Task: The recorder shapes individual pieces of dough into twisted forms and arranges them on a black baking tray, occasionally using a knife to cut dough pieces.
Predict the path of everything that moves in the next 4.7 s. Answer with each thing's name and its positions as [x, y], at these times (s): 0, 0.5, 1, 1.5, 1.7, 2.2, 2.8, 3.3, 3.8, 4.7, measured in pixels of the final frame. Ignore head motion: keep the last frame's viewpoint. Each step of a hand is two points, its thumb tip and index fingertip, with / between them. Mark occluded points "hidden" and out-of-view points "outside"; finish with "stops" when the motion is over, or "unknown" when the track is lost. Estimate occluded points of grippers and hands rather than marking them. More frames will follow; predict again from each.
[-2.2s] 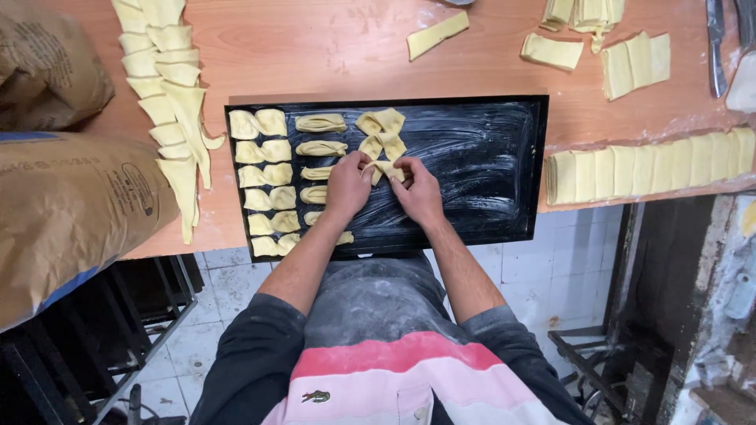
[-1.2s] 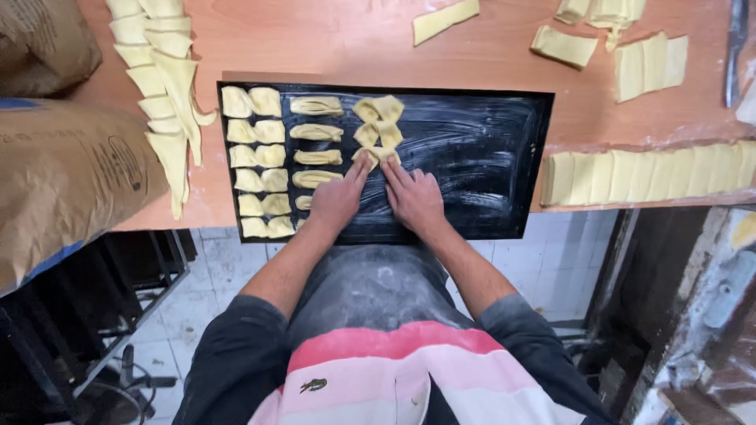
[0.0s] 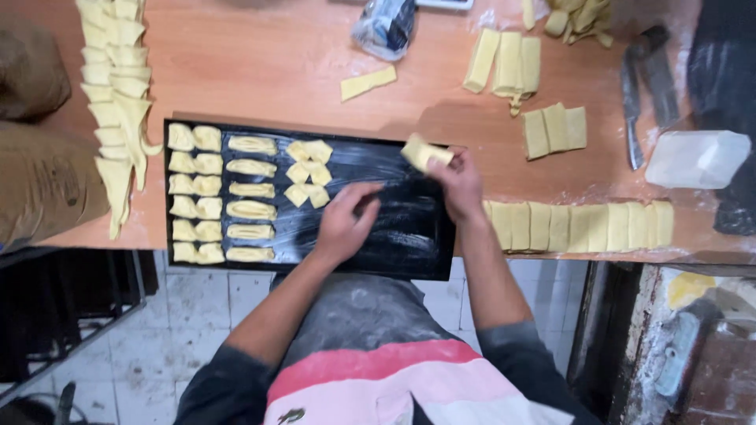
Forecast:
bow-shaped dough piece: [428, 155] [378, 216] [373, 218] [409, 218] [405, 236] [303, 261] [293, 213] [285, 216] [293, 208] [304, 211]
bow-shaped dough piece: [425, 157] [374, 217] [366, 218] [346, 226] [338, 227] [338, 227] [338, 227] [338, 227] [338, 227] [305, 266]
left hand: [376, 203]/[378, 187] [371, 220]/[367, 209] [373, 223]/[374, 214] [332, 238]/[335, 236] [333, 257]/[323, 228] [310, 266]/[314, 266] [292, 215]/[291, 208] [286, 215]/[277, 207] [275, 233]/[292, 212] [314, 272]/[318, 258]
right hand: [434, 162]/[444, 151] [386, 218]/[385, 209] [386, 219]/[382, 212] [424, 219]/[434, 206] [408, 238]/[414, 225] [329, 261]/[330, 246] [315, 219]/[318, 213] [306, 223]/[307, 216] [308, 237]/[301, 215] [324, 268]/[323, 252]

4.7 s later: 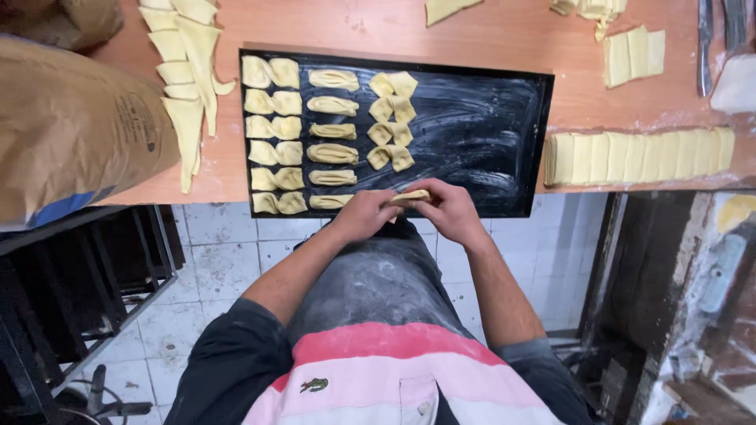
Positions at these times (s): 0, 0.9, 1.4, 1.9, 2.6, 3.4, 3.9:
bow-shaped dough piece: [408, 197] [384, 175] [371, 179] [383, 174] [386, 168] stops
bow-shaped dough piece: hidden hidden hidden hidden [628, 43] [485, 125] [473, 172]
folded dough strip: hidden hidden hidden hidden [609, 52] [470, 130] [491, 125]
left hand: [400, 210]/[403, 196] [371, 173]/[364, 163] [346, 204]/[362, 183] [359, 202]/[370, 186] [391, 195]/[391, 183] [459, 141]/[458, 140] [450, 187]/[441, 173]
right hand: [414, 203]/[412, 188] [392, 178]/[397, 169] [387, 204]/[384, 189] [399, 201]/[391, 180] [620, 63]/[608, 70] [475, 145]/[480, 129] [465, 176]/[452, 167]

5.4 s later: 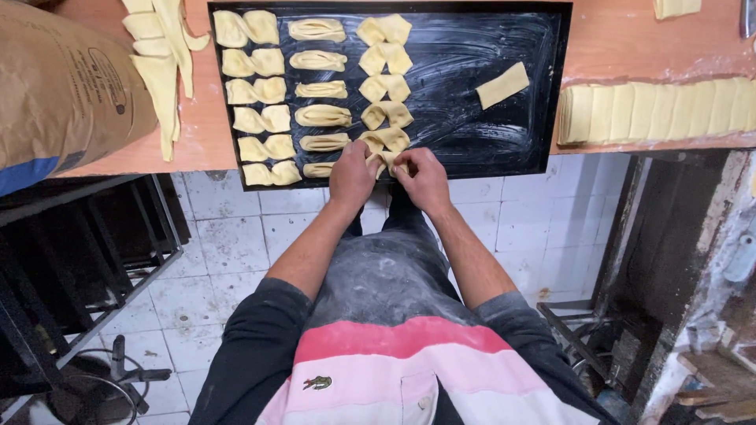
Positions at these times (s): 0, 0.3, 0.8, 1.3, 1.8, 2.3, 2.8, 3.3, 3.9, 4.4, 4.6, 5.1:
folded dough strip: [502, 85] [502, 85] [502, 85] [506, 96] [468, 127] [449, 95] [428, 31] [431, 27] [427, 24] [430, 39] stops
folded dough strip: hidden hidden hidden hidden hidden hidden hidden hidden hidden [562, 124] [565, 117] [606, 124]
left hand: [380, 159]/[366, 154] [376, 184]/[374, 172] [372, 194]/[382, 184] [381, 202]/[383, 195] [454, 134]/[455, 120] [435, 103]/[440, 88] [401, 30]/[396, 14] [407, 30]/[396, 21] [416, 54]/[418, 32] [424, 125]/[429, 101] [431, 155]/[435, 135] [452, 76]/[445, 28]
right hand: [395, 170]/[399, 162] [398, 182]/[399, 169] [408, 193]/[405, 179] [507, 93]/[533, 77] [480, 129]/[473, 111] [465, 92]/[457, 83] [456, 40]/[460, 24] [456, 33]/[469, 26] [433, 60]/[432, 28] [566, 117]/[569, 96] [566, 115]/[575, 105] [602, 124]/[599, 115]

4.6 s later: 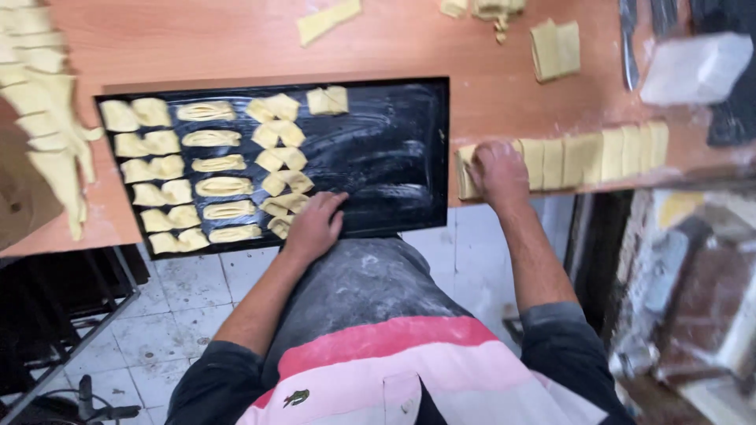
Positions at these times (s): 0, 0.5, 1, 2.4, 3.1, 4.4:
folded dough strip: [470, 169] [496, 184] [360, 166] [333, 123] [332, 135] [332, 135]
folded dough strip: hidden hidden [465, 169] [465, 169] [467, 174] [491, 215]
left hand: [341, 215]/[344, 196] [358, 137]/[342, 94] [345, 169]/[350, 150] [333, 144]/[330, 122] [345, 169]/[335, 129] [449, 190]/[468, 166]
right hand: [471, 166]/[478, 157] [492, 185]/[490, 175] [387, 160]/[386, 140] [341, 155]/[336, 128] [466, 169]/[473, 156] [503, 220]/[512, 207]

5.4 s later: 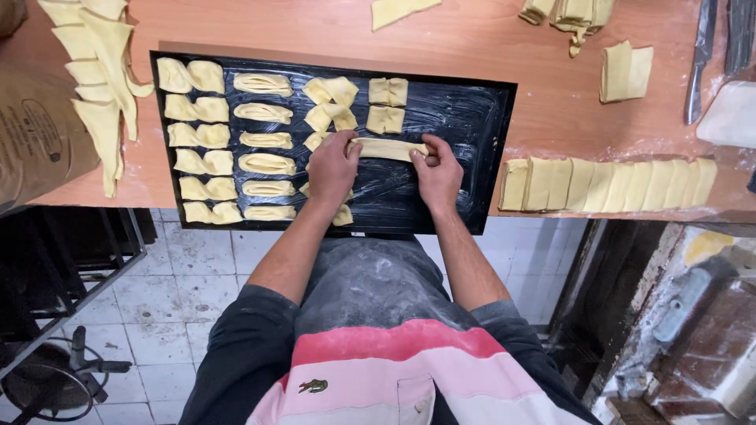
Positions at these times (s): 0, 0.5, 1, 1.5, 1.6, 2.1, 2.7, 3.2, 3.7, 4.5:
folded dough strip: [515, 184] [515, 184] [515, 184] [515, 184] [515, 184] [522, 193] [527, 175] [550, 196] [391, 201] [385, 177]
left hand: [360, 143]/[354, 133] [362, 144]/[352, 134] [379, 157]/[381, 142] [374, 158]/[372, 146] [372, 157]/[374, 138] [377, 150]/[374, 145] [465, 205]/[461, 200] [521, 196]/[526, 172] [359, 198]/[358, 187] [361, 179]/[349, 161]
right hand: [414, 153]/[426, 138] [409, 146]/[421, 138] [387, 163]/[386, 145] [510, 159]/[511, 151] [513, 171]/[514, 161] [512, 179]/[518, 177] [526, 182]/[527, 181] [589, 194]/[564, 175] [425, 200]/[421, 190] [410, 177]/[419, 167]

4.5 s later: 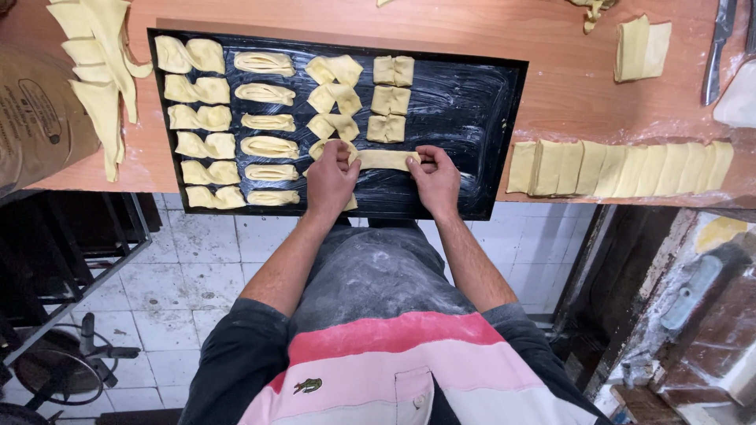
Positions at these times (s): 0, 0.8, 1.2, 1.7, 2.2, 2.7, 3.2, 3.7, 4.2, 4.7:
folded dough strip: [521, 166] [521, 166] [519, 167] [527, 192] [408, 229] [379, 200] [380, 194] [379, 193] [389, 197] [389, 197]
left hand: [359, 162]/[346, 144] [377, 175]/[377, 163] [375, 161]/[371, 155] [407, 209]/[407, 193] [377, 223]/[382, 199] [346, 188]/[346, 176] [377, 194]/[370, 180] [373, 201]/[374, 191] [365, 198]/[368, 191] [373, 204]/[370, 186]
right hand: [410, 160]/[419, 150] [387, 181]/[385, 157] [523, 157]/[522, 144] [520, 195]/[526, 185] [436, 221]/[432, 209] [415, 194]/[419, 184] [389, 195]/[397, 185] [383, 207]/[381, 192] [489, 194]/[489, 185] [525, 196]/[532, 184]

